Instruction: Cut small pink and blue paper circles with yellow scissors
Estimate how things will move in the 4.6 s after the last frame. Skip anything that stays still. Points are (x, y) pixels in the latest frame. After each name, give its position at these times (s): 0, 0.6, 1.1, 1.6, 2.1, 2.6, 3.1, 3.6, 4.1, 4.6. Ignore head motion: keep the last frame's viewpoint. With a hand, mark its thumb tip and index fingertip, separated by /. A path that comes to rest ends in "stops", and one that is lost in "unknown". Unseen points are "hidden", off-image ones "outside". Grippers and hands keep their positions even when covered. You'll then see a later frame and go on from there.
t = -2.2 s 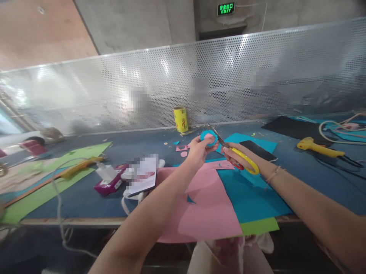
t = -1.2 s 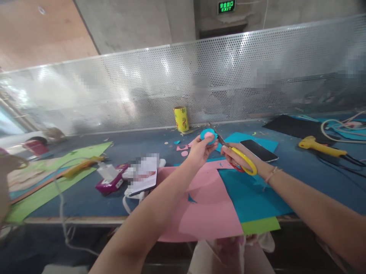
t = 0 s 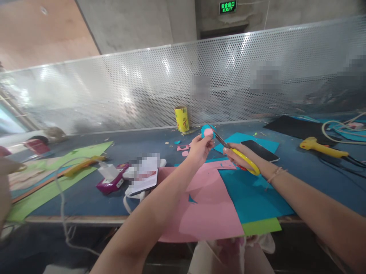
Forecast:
yellow-handled scissors: (232, 150) (231, 149) (231, 149) (231, 149) (232, 149) (233, 148) (233, 147) (235, 144) (238, 142) (238, 141)
blue and pink paper circle: (208, 132) (209, 135) (211, 137) (208, 135) (209, 133) (208, 132) (209, 132) (206, 130) (220, 143) (221, 141)
left hand: (215, 134)/(209, 138) (218, 134)/(213, 138) (221, 135)/(216, 140) (218, 134)/(212, 139) (216, 134)/(210, 140) (215, 135)/(209, 140) (216, 137)/(210, 142) (210, 134)/(206, 136) (222, 147)/(216, 144) (225, 143)/(219, 142)
right hand: (220, 149)/(226, 156) (222, 146)/(225, 156) (221, 147)/(225, 158) (220, 149)/(225, 157) (222, 146)/(228, 157) (223, 147)/(227, 156) (223, 147)/(228, 157) (225, 144)/(232, 154) (224, 142)/(228, 143) (225, 145)/(230, 145)

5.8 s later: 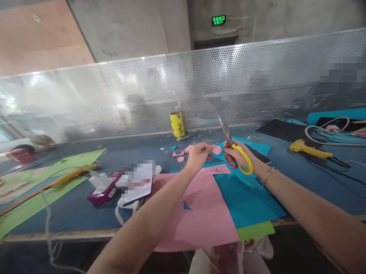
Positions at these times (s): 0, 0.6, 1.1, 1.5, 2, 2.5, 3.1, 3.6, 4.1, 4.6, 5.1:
yellow-handled scissors: (233, 145) (232, 146) (230, 151) (227, 156) stops
blue and pink paper circle: (217, 150) (218, 158) (205, 141) (202, 140) (204, 141) (205, 143) (207, 143) (208, 144) (208, 144) (204, 141) (202, 139)
left hand: (216, 145)/(211, 153) (221, 159)/(217, 157) (209, 141)/(205, 142) (207, 139)/(202, 143) (210, 141)/(204, 143) (212, 141)/(206, 143) (212, 140)/(207, 143) (215, 141)/(210, 145) (214, 141)/(209, 145) (211, 141)/(205, 141) (209, 139)/(204, 142)
right hand: (221, 151)/(226, 150) (222, 153)/(226, 152) (219, 152)/(225, 154) (215, 157)/(223, 159) (214, 156)/(223, 161) (214, 155)/(223, 161) (215, 154)/(223, 162) (212, 154)/(220, 164) (211, 154)/(221, 163) (216, 151)/(225, 161) (214, 154)/(222, 162)

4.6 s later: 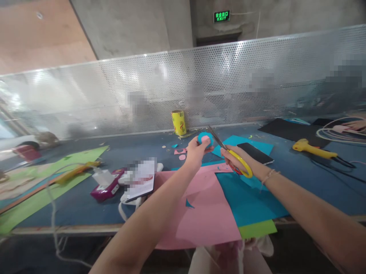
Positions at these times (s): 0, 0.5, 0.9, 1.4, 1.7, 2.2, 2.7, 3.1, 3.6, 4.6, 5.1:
left hand: (213, 139)/(207, 140) (211, 137)/(206, 140) (212, 138)/(207, 142) (214, 138)/(208, 142) (213, 139)/(206, 142) (213, 139)/(207, 142) (213, 139)/(207, 142) (215, 141)/(210, 142) (212, 142)/(208, 143) (213, 142)/(202, 145) (212, 143)/(201, 145)

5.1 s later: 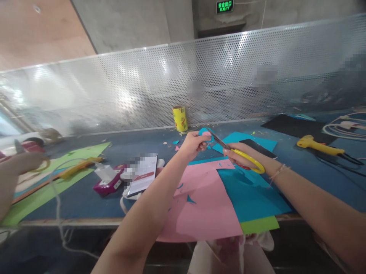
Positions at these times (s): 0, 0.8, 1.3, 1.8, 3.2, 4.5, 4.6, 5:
yellow-handled scissors: (234, 150) (234, 148) (234, 148) (234, 148) (231, 148) (232, 148) (232, 148) (237, 140)
blue and pink paper circle: (206, 135) (210, 136) (215, 138) (214, 137) (206, 135) (210, 137) stops
left hand: (214, 138)/(203, 141) (216, 136)/(213, 139) (218, 135)/(218, 137) (219, 134)/(217, 137) (213, 134)/(208, 137) (216, 137)/(210, 139) (216, 137)/(210, 139) (217, 141)/(213, 142)
right hand: (219, 151)/(229, 159) (223, 147)/(227, 157) (223, 147)/(230, 159) (222, 147)/(229, 158) (220, 149)/(226, 156) (221, 147)/(226, 156) (221, 147)/(226, 156) (226, 140)/(231, 149)

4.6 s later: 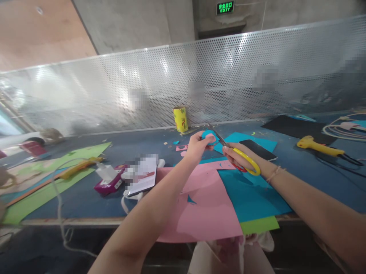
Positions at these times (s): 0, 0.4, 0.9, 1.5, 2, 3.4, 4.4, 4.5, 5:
yellow-handled scissors: (232, 148) (237, 141) (235, 149) stops
right hand: (221, 147)/(226, 157) (226, 140)/(231, 149) (224, 150)/(229, 154) (223, 151)/(229, 156) (223, 151)/(234, 157) (222, 149)/(226, 157) (225, 149)/(228, 158) (224, 149)/(229, 159) (222, 149)/(227, 158)

